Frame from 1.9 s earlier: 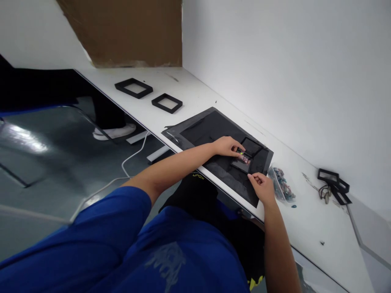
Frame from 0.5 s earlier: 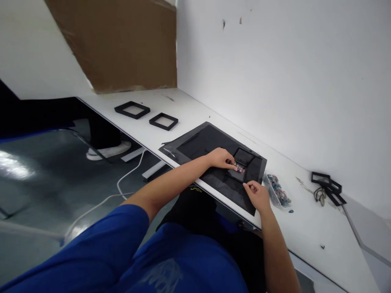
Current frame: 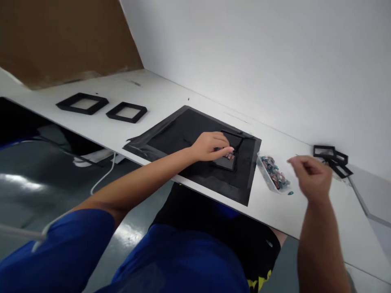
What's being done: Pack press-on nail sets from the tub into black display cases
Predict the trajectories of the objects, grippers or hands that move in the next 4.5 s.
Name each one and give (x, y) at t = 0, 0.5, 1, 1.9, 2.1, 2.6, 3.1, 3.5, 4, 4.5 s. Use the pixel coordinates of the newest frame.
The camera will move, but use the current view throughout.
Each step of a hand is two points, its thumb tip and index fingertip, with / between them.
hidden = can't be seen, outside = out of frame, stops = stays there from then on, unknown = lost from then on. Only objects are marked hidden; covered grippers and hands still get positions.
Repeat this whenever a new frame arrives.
clear plastic tub of press-on nails: (274, 174) (274, 174) (274, 174) (274, 174) (274, 174) (275, 176) (279, 175) (277, 177) (276, 183) (276, 183)
left hand: (234, 149)/(229, 153) (273, 177)/(278, 172) (278, 169)/(276, 171) (280, 162)/(273, 163) (281, 177)/(275, 174) (276, 184)/(278, 186) (273, 182)/(280, 190) (266, 178)/(275, 188) (282, 169)/(298, 179) (274, 170)/(286, 178)
right hand: (287, 161)/(285, 164) (291, 152)/(291, 153) (289, 154)/(288, 159) (286, 156)/(286, 160) (286, 157)/(286, 160) (285, 157)/(284, 160) (284, 157)/(284, 160) (284, 158)/(283, 160) (284, 159)/(283, 162) (286, 161)/(287, 163)

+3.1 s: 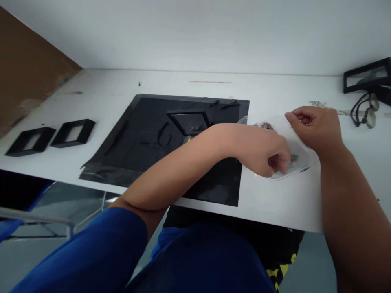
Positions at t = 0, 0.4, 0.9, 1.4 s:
clear plastic tub of press-on nails: (278, 152) (274, 155) (275, 165) (275, 165)
left hand: (266, 167)/(282, 175) (255, 164)/(274, 173) (265, 155)/(302, 168) (222, 184)/(244, 208)

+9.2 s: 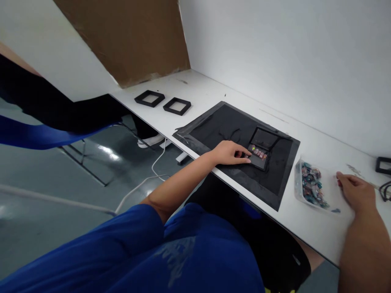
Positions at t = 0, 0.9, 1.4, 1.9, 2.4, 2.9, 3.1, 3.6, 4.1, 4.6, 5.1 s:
left hand: (250, 162)/(250, 155) (249, 153)/(250, 151) (243, 140)/(250, 148) (242, 140)/(249, 151) (244, 142)/(245, 156) (249, 158)/(249, 153) (249, 159)/(249, 153) (254, 152)/(251, 150) (316, 184)/(314, 184) (314, 182)/(324, 188) (340, 206)/(352, 203)
right hand: (337, 176)/(341, 178) (337, 176)/(340, 178) (337, 176)/(340, 178) (337, 176)/(340, 179) (336, 176)/(340, 179) (337, 176)/(340, 179) (337, 177)/(340, 179) (335, 176)/(338, 178) (332, 175)/(334, 177) stops

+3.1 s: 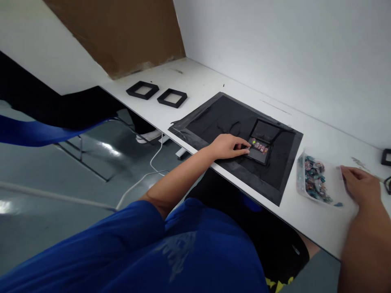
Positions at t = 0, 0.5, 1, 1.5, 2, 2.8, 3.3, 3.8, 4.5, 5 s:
translucent grey press-on nail: hidden hidden hidden hidden hidden (315, 180) (281, 187) (275, 161) (269, 154) (270, 153)
left hand: (249, 153)/(250, 147) (254, 146)/(252, 143) (319, 179)/(317, 178) (318, 176)/(327, 182) (347, 202)/(360, 198) (313, 183)/(313, 186) (281, 185)/(274, 199) (275, 164)/(271, 171) (264, 157)/(263, 158) (265, 149)/(266, 153)
right hand: (340, 170)/(343, 172) (338, 169)/(341, 171) (335, 168)/(336, 171) (333, 167)/(335, 169) (336, 166)/(338, 170) (347, 167)/(348, 167) unknown

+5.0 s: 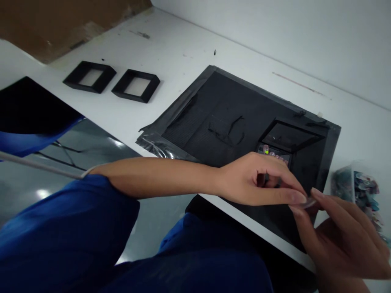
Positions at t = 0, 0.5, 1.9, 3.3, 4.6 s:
translucent grey press-on nail: (309, 203) (298, 194) (273, 179) stops
left hand: (305, 205)/(301, 204) (273, 136)/(274, 166) (284, 137)/(273, 138) (284, 126)/(274, 147) unknown
right hand: (293, 200)/(318, 191) (287, 196)/(309, 181) (275, 186)/(279, 174) (282, 189)/(281, 193) (291, 193)/(280, 192)

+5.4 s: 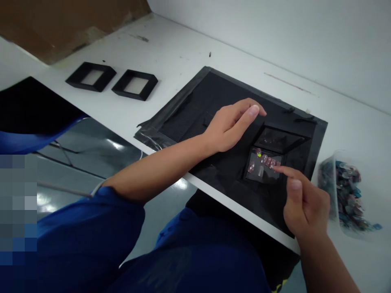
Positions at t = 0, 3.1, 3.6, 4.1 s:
left hand: (260, 104)/(266, 116) (259, 150)/(247, 158) (255, 149)/(246, 156) (254, 151)/(246, 157)
right hand: (289, 179)/(276, 168) (336, 184)/(331, 175) unknown

